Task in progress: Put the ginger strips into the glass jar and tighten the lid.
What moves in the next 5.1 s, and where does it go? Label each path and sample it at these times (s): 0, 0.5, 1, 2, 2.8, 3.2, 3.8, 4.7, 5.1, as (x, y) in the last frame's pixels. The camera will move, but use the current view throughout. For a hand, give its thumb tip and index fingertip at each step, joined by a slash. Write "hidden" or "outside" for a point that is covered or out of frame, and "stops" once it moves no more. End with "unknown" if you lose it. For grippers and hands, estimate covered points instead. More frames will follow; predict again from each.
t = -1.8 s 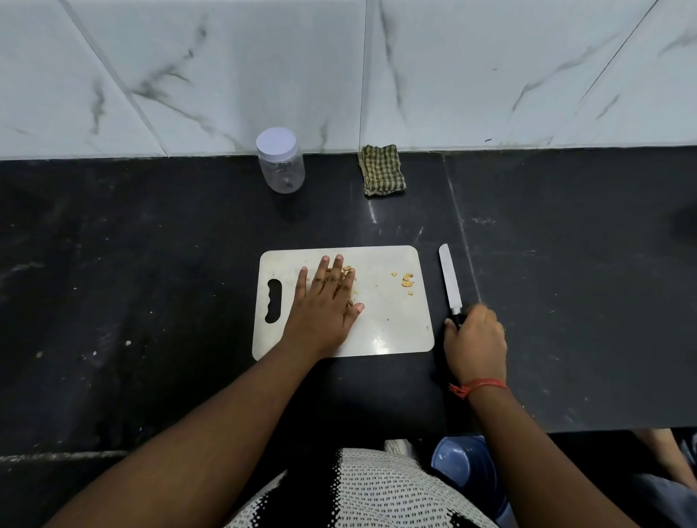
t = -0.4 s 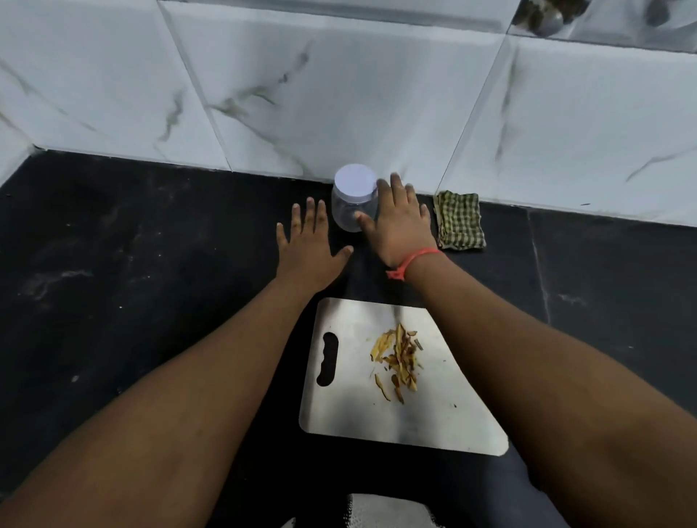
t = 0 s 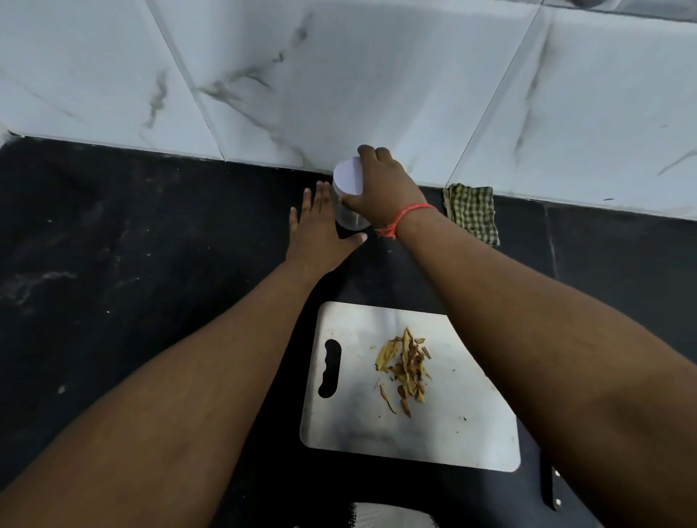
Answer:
clear glass jar: (350, 209) (331, 318) (323, 366) (322, 352) (324, 356) (319, 357) (318, 356) (319, 355) (322, 351)
pale lavender jar lid: (352, 176) (334, 290) (327, 354) (319, 349) (318, 361) (312, 359) (316, 360) (312, 365) (307, 352)
left hand: (364, 233)/(324, 184) (350, 339)/(319, 278) (352, 387)/(318, 319) (343, 373)/(322, 317) (343, 375)/(326, 327) (342, 392)/(319, 317) (346, 391)/(322, 313) (342, 389)/(320, 317) (341, 390)/(322, 335)
right hand: (340, 193)/(362, 153) (321, 317)/(340, 261) (307, 382)/(330, 322) (302, 374)/(312, 317) (305, 385)/(300, 327) (306, 383)/(301, 311) (305, 378)/(302, 313) (313, 390)/(285, 322) (330, 376)/(273, 351)

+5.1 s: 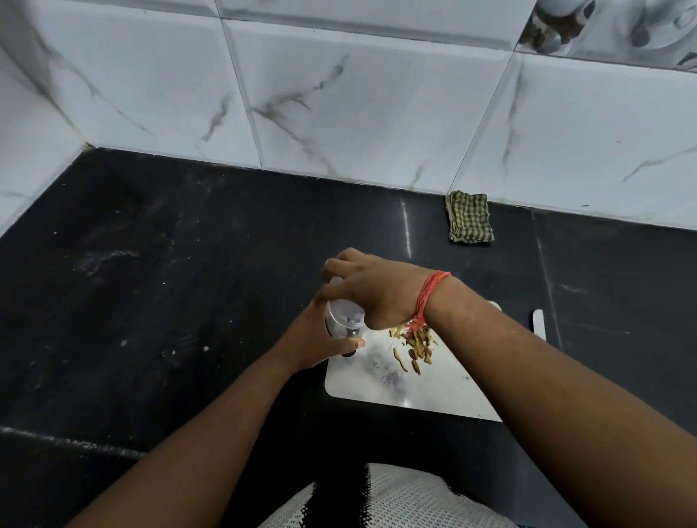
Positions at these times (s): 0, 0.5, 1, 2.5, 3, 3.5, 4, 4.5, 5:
clear glass jar: (344, 319) (356, 301) (357, 300) (360, 303) (357, 303) (350, 310) (357, 303) stops
pale lavender jar lid: (343, 287) (423, 264) (431, 262) stops
bunch of ginger strips: (415, 344) (415, 344) (415, 344) (417, 341) (369, 300) (355, 308) (356, 311) (363, 310) (362, 309)
left hand: (362, 343)/(347, 299) (366, 341)/(333, 276) (362, 341)/(330, 276) (370, 333)/(347, 277) stops
right hand: (357, 317)/(313, 296) (416, 280)/(436, 262) (428, 274)/(445, 259) (420, 327)/(416, 320) (371, 283)/(362, 283) (360, 292)/(343, 290) (420, 293)/(416, 287) (429, 339)/(418, 316) (403, 345)/(398, 316)

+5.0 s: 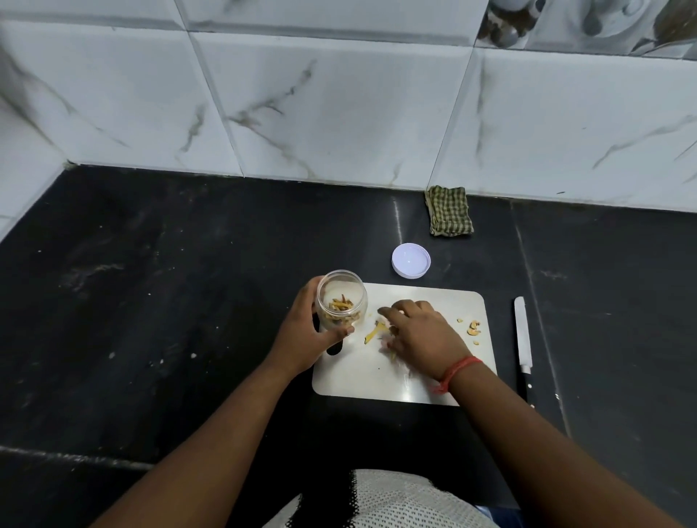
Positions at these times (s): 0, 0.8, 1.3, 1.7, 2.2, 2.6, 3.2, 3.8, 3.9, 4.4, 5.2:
right hand: (387, 340)/(382, 312) (402, 324)/(395, 324) (349, 269)/(343, 271) (338, 281)/(323, 282) (388, 333)/(397, 321) (379, 338)/(373, 339) (384, 303)/(380, 302) (334, 276)/(322, 278) (356, 261)/(345, 262) (380, 330)/(371, 322) (371, 268)/(370, 266)

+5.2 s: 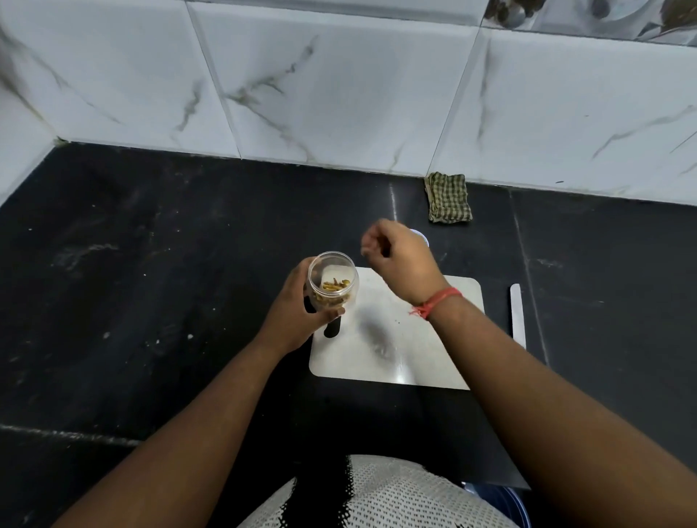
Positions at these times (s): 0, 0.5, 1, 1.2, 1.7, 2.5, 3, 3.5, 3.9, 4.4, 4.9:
pale lavender jar lid: (417, 241) (417, 241) (417, 241) (417, 241) (417, 241) (417, 241) (411, 245) (405, 238) (371, 219) (327, 271) (327, 274)
bunch of ginger strips: (334, 288) (334, 289) (336, 289) (336, 289) (335, 289) (335, 289) (337, 286) (335, 286) (334, 284) (322, 298) (323, 301)
right hand: (372, 250)/(371, 249) (398, 274)/(386, 272) (420, 348)/(406, 341) (417, 350)/(409, 346) (394, 273)/(392, 272) (403, 256)/(395, 248) (405, 257)/(425, 233) (396, 251)/(400, 218) (361, 233)/(383, 224) (330, 294)/(308, 249) (330, 298)/(305, 249)

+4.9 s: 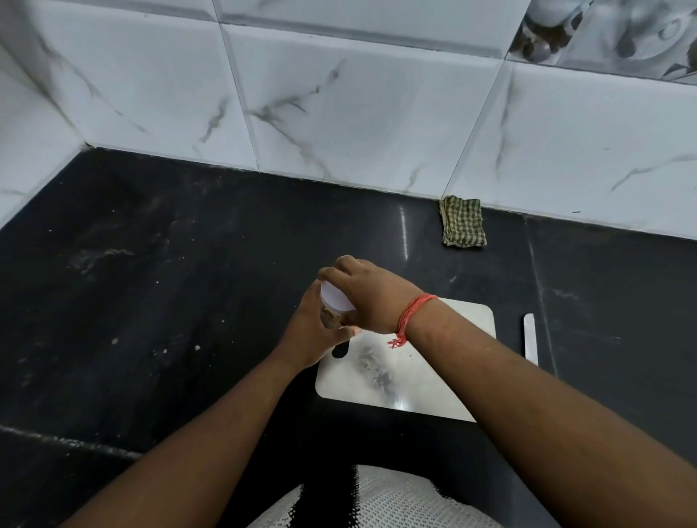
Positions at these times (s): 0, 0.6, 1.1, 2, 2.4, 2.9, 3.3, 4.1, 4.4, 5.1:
clear glass jar: (334, 310) (334, 311) (338, 311) (340, 312) (338, 312) (339, 312) (339, 312) (353, 289) (360, 242) (362, 190)
pale lavender jar lid: (340, 294) (340, 294) (343, 291) (344, 292) (343, 293) (345, 293) (344, 294) (356, 267) (362, 220) (364, 170)
bunch of ginger strips: (332, 319) (332, 319) (335, 318) (337, 321) hidden hidden hidden (351, 298) (356, 252) (360, 200)
left hand: (358, 327)/(334, 278) (359, 327)/(339, 277) (359, 329)/(338, 276) (360, 329)/(337, 275) (357, 333)/(342, 276) (362, 330)/(343, 281) (364, 332)/(347, 282) (355, 310)/(339, 260) (359, 260)/(350, 216) (359, 207)/(350, 171)
right hand: (340, 317)/(318, 267) (338, 313)/(320, 266) (349, 309)/(329, 260) (353, 311)/(324, 262) (342, 318)/(348, 272) (336, 315)/(334, 265) (328, 309)/(348, 269) (359, 306)/(371, 268) (362, 258)/(373, 224) (364, 206)/(371, 180)

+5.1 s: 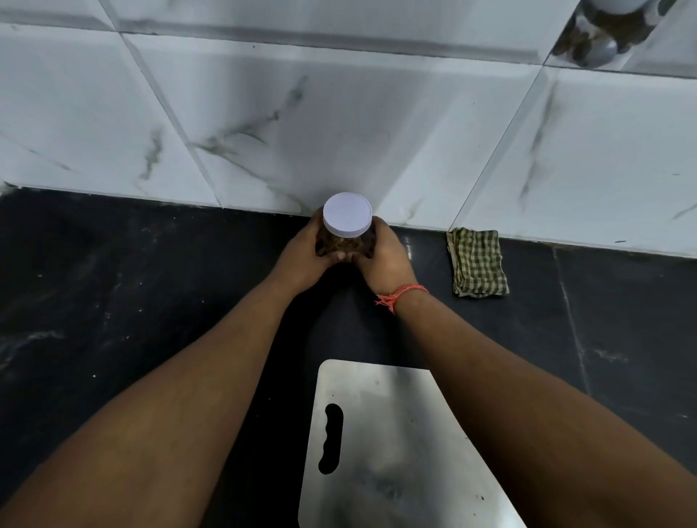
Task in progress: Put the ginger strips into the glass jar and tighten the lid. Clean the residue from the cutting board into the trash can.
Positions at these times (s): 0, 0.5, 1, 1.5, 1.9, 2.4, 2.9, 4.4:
left hand: (345, 257)/(331, 210) (337, 264)/(314, 213) (351, 339)/(327, 294) (467, 423)/(458, 368) (500, 444)/(489, 389) (449, 423)/(436, 370) (400, 403)/(386, 353) (339, 425)/(319, 397)
right hand: (351, 258)/(357, 223) (346, 263)/(358, 232) (378, 330)/(404, 291) (533, 427)/(539, 404) (578, 501)/(593, 498) (571, 467)/(578, 469) (551, 441)/(561, 441) (549, 474)/(545, 467)

